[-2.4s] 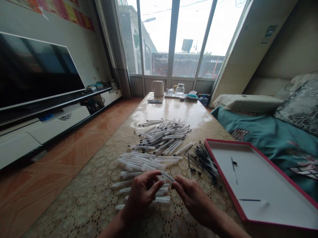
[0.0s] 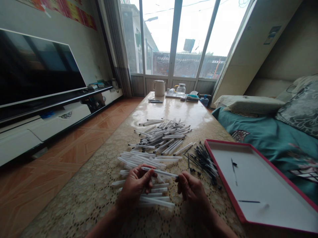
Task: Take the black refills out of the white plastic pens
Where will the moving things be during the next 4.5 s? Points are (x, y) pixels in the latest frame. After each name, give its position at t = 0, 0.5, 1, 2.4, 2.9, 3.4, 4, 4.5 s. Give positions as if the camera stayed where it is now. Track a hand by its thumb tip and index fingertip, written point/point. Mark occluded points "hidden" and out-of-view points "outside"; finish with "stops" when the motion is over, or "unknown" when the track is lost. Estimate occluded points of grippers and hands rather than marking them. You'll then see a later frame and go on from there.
white plastic pen: (160, 172) (161, 172) (160, 172) (161, 191) stops
black pen refill: hidden hidden hidden (182, 165) (172, 176) (168, 175) (198, 160) hidden
left hand: (155, 170)/(155, 170) (155, 170)/(155, 170) (155, 170)/(155, 170) (151, 170)/(149, 161) (157, 180)/(163, 178) (156, 177)/(160, 173) (152, 173)/(156, 170) (151, 172)/(155, 170)
right hand: (179, 176)/(177, 184) (178, 178)/(176, 180) (179, 177)/(176, 183) (197, 165)/(197, 169) (188, 171)/(188, 175) (179, 178)/(174, 178) (201, 162)/(199, 157) (181, 154)/(177, 154)

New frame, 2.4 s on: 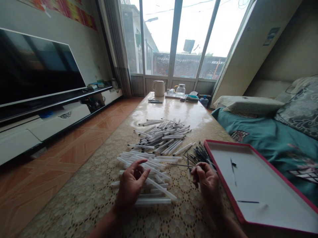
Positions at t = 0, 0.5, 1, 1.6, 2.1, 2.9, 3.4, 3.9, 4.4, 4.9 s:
white plastic pen: (183, 149) (183, 149) (183, 149) (183, 149) (181, 151) (172, 172) (175, 174) (166, 187) (167, 190) (186, 171)
black pen refill: (182, 165) (171, 177) (167, 176) (197, 160) hidden hidden hidden hidden hidden hidden
left hand: (151, 170)/(149, 162) (157, 180)/(162, 179) (155, 177)/(159, 173) (151, 174)/(155, 170) (150, 173)/(154, 171) (158, 181)/(162, 175) (161, 185)/(163, 177) (163, 189)/(163, 188) (162, 187)/(158, 197) (155, 176)/(155, 172)
right hand: (197, 166)/(197, 169) (187, 172)/(187, 175) (179, 179)/(173, 178) (200, 163)/(198, 158) (180, 155)/(177, 154) (185, 167)/(185, 167) (187, 170)/(188, 168) (170, 192)/(169, 195) (171, 197)/(174, 202) (185, 174)/(182, 175)

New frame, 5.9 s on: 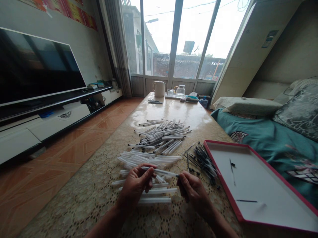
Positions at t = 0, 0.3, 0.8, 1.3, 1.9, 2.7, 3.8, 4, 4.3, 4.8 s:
white plastic pen: (160, 171) (160, 172) (160, 172) (160, 172) (160, 172) (160, 172) (160, 173) (156, 169) (159, 171) (142, 162)
black pen refill: hidden hidden hidden hidden hidden hidden hidden hidden (177, 175) (178, 167)
left hand: (154, 169)/(155, 168) (154, 169)/(154, 169) (153, 169)/(153, 169) (154, 169)/(154, 170) (154, 169)/(154, 169) (155, 170)/(154, 170) (155, 169)/(155, 170) (151, 167)/(150, 167) (152, 168)/(152, 168) (140, 161)/(139, 159)
right hand: (180, 176)/(180, 189) (179, 175)/(179, 187) (179, 176)/(178, 185) (179, 177)/(178, 187) (179, 178)/(178, 182) (179, 177)/(178, 186) (178, 177)/(176, 184) (182, 174)/(182, 179) (180, 178)/(180, 179) (192, 171)/(193, 177)

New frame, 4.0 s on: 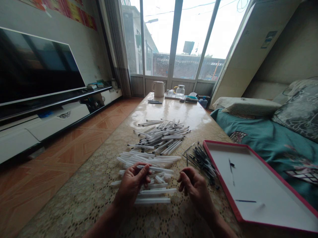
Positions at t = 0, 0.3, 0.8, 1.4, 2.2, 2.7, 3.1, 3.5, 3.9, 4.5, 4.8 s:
white plastic pen: (156, 169) (158, 171) (141, 162) (140, 164) (142, 167) hidden hidden hidden hidden hidden hidden
white plastic pen: (141, 147) (141, 147) (141, 147) (141, 147) (141, 147) (142, 147) (143, 137) (165, 179) (166, 184) (167, 189) (167, 189)
black pen refill: hidden (176, 175) (177, 167) (198, 162) hidden hidden hidden hidden hidden hidden hidden
left hand: (150, 167)/(149, 167) (151, 168)/(151, 169) (139, 161)/(139, 159) (137, 162)/(135, 162) (139, 163)/(137, 157) (147, 150)/(150, 150) (147, 140)/(148, 139) (161, 172)/(158, 171) (163, 185)/(165, 185) (163, 187)/(157, 196) (164, 189)/(157, 193)
right hand: (182, 174)/(181, 179) (179, 178)/(179, 180) (191, 172)/(192, 177) (202, 164)/(204, 161) (193, 168)/(194, 166) (191, 170)/(189, 169) (191, 170)/(189, 170) (184, 178)/(180, 182) (172, 191)/(169, 191) (170, 194)/(177, 198) (170, 193)/(175, 202)

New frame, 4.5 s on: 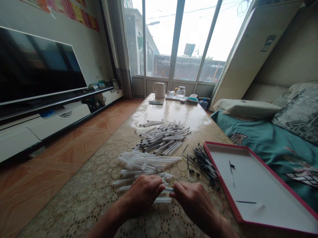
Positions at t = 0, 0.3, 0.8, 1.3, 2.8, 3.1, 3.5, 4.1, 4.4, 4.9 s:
white plastic pen: (168, 189) (168, 189) (167, 190) (175, 173) (163, 171) stops
left hand: (164, 187)/(158, 195) (165, 189)/(158, 192) (156, 183)/(148, 195) (152, 173)/(155, 165) (157, 170)/(157, 169) stops
right hand: (171, 194)/(177, 198) (171, 193)/(176, 201) (175, 191)/(181, 197) (179, 179)/(178, 186) (180, 177)/(179, 178) (181, 176)/(181, 184) (181, 176)/(180, 184) (180, 176)/(178, 181) (180, 177)/(178, 179) (181, 176)/(178, 183)

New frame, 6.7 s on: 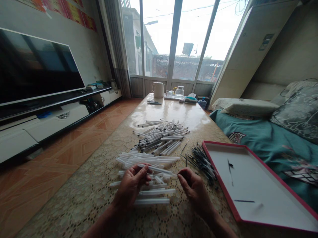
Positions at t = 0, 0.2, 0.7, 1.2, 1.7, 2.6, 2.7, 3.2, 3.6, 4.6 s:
white plastic pen: (156, 169) (135, 166) (142, 170) (140, 162) hidden hidden hidden hidden hidden hidden
black pen refill: (175, 175) (181, 162) (202, 159) hidden hidden hidden hidden hidden hidden hidden
left hand: (149, 167)/(149, 167) (136, 160)/(134, 158) (142, 166)/(141, 166) (137, 162)/(133, 152) (144, 168)/(145, 161) (146, 171)/(148, 161) (148, 173)/(149, 159) (148, 175)/(146, 156) (135, 176)/(145, 159) (145, 225)/(156, 191)
right hand: (180, 175)/(179, 180) (193, 166)/(192, 169) (206, 162)/(209, 160) (199, 166)/(200, 162) (178, 164)/(176, 166) (176, 152)/(173, 153) (173, 152)/(171, 153) (148, 161)/(146, 154) (143, 174)/(145, 158) (161, 161)/(156, 158)

